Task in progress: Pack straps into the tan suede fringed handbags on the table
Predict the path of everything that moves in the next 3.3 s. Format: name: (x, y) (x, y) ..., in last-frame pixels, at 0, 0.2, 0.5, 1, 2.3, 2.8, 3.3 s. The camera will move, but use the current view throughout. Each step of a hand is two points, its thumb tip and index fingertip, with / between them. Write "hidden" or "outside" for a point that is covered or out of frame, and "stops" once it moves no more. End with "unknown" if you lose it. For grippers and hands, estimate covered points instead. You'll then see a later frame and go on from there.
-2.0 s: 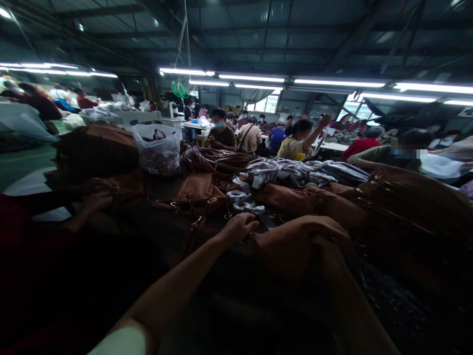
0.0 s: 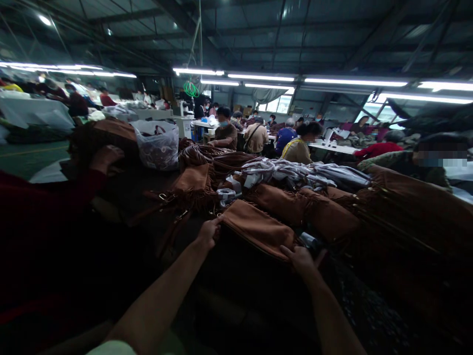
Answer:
tan suede fringed handbag: (257, 229) (258, 230) (254, 226) (239, 213) (246, 218) (247, 219) (246, 221)
right hand: (281, 246)/(288, 258) (284, 248)/(292, 259) (257, 248)/(258, 240) (261, 222)/(259, 221) (271, 224)/(271, 221) (274, 228)/(271, 221) (272, 231)/(270, 224)

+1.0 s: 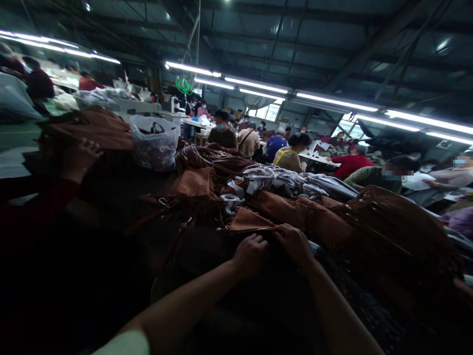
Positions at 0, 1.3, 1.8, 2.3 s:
left hand: (267, 254)/(269, 249) (287, 246)/(289, 243) (292, 242)/(291, 236) (290, 242)/(292, 245)
right hand: (276, 233)/(273, 230) (284, 234)/(281, 231) (286, 238)/(281, 231) (285, 241)/(280, 233)

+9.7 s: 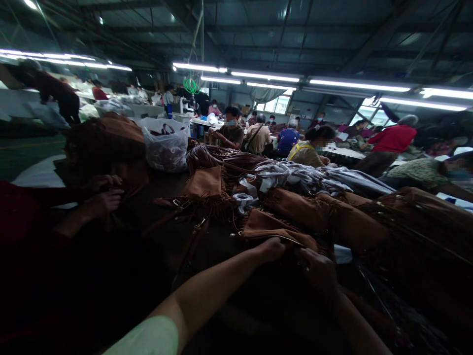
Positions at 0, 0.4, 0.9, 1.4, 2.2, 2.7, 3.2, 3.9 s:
tan suede fringed handbag: (276, 233) (277, 233) (279, 232) (289, 241) stops
coiled strap wrapped in white paper: (243, 200) (246, 199) (262, 186) (270, 220) (264, 224) (263, 224) (261, 224) (266, 227)
left hand: (294, 247)/(298, 251) (264, 211)/(262, 213) (274, 200)/(263, 194) (283, 220)/(274, 223) (297, 241)/(297, 240) (295, 242)/(298, 243) (299, 242)/(295, 243) (303, 238)/(303, 242)
right hand: (298, 254)/(294, 251) (298, 251)/(296, 248) (299, 252)/(295, 249) (299, 251)/(294, 249) (301, 248)/(296, 250) (299, 244)/(296, 250) (298, 248)/(297, 248) unknown

